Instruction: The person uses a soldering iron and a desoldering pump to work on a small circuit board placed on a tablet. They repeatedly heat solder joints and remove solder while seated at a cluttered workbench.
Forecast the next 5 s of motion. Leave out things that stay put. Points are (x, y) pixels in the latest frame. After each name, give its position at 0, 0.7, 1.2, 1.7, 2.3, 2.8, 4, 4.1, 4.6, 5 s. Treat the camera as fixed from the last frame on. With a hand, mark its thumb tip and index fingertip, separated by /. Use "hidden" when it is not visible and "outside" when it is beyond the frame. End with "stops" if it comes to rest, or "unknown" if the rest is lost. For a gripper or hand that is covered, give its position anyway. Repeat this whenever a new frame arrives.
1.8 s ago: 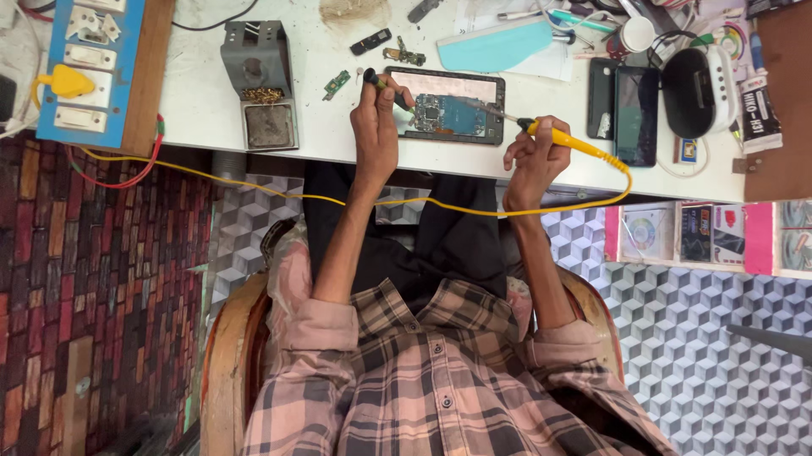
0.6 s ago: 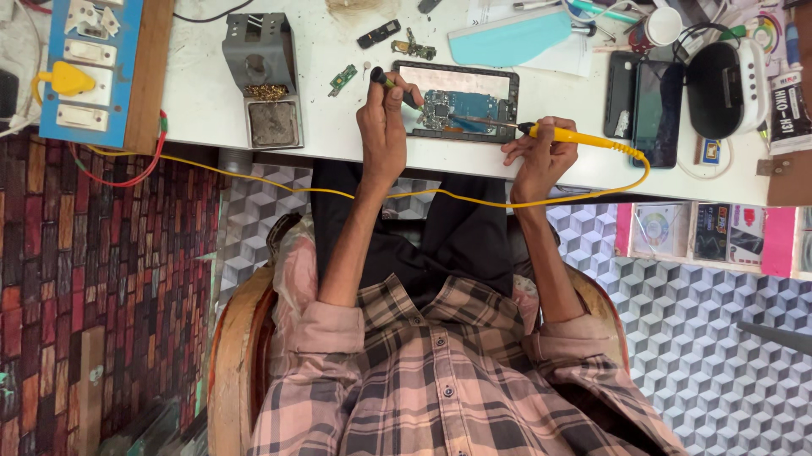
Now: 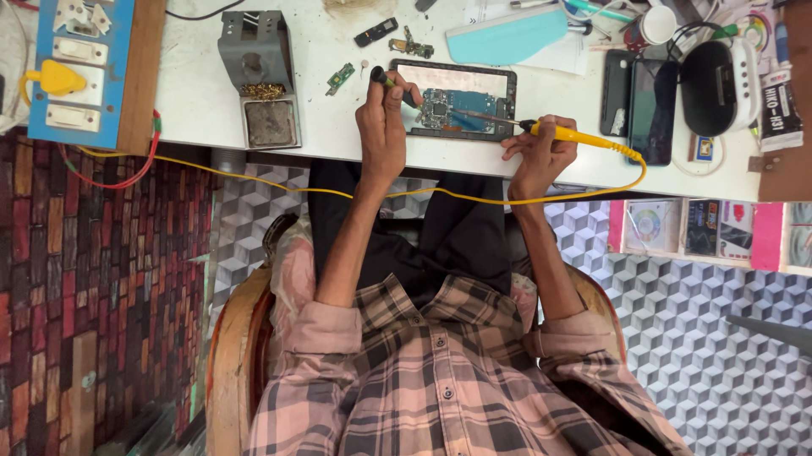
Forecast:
right hand: (552, 115)/(542, 122) (549, 117)/(539, 123) (549, 118)/(538, 124) (548, 119)/(537, 127) (540, 114)/(536, 125) (532, 114)/(532, 123) (556, 118)/(547, 123) stops

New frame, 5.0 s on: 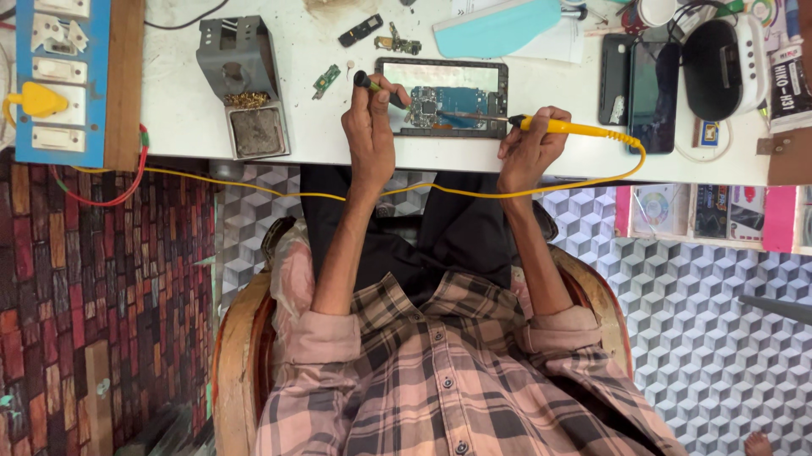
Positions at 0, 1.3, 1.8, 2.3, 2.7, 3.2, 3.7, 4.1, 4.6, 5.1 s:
yellow soldering iron: (538, 124) (535, 127) (526, 130) (498, 101) (502, 110) (532, 122) (549, 117) (538, 116) stops
right hand: (548, 110)/(538, 115) (540, 113)/(536, 121) (522, 112)/(524, 123) (484, 78)/(502, 96) (484, 87)/(500, 105) (521, 99)/(521, 115) (559, 103)/(553, 115) (549, 99)/(544, 115) stops

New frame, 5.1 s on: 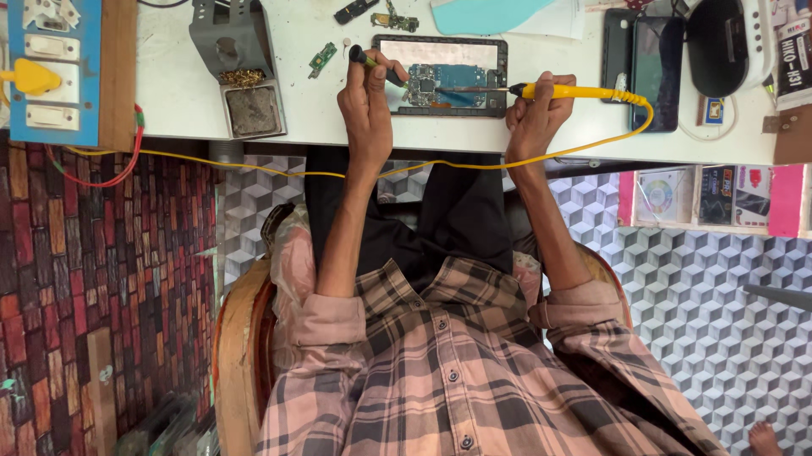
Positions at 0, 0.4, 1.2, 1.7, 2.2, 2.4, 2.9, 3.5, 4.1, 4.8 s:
yellow soldering iron: (538, 91) (538, 91) (534, 98) (531, 99) (527, 97) (520, 89) (507, 79) (487, 87) (489, 63) (544, 80)
right hand: (549, 73)/(544, 89) (550, 73)/(546, 89) (542, 80)/(542, 97) (537, 82)/(538, 98) (520, 76)/(526, 92) (503, 68)/(516, 88) (485, 58)/(505, 79) (461, 60)/(489, 92) (465, 44)/(488, 56) (558, 62)/(542, 69)

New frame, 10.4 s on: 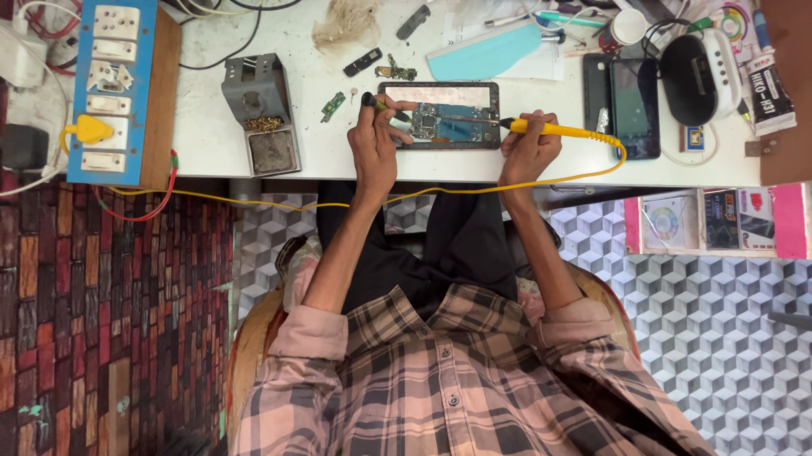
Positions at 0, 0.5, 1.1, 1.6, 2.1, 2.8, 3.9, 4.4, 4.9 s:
yellow soldering iron: (525, 125) (526, 123) (525, 124) (526, 124) (524, 125) (511, 107) (527, 106) (527, 120) (525, 120)
right hand: (542, 111)/(524, 122) (538, 108)/(521, 119) (538, 109)/(521, 120) (541, 109)/(522, 121) (537, 110)/(521, 124) (500, 89)/(505, 114) (542, 88)/(527, 103) (544, 107)/(528, 117) (543, 105)/(527, 116)

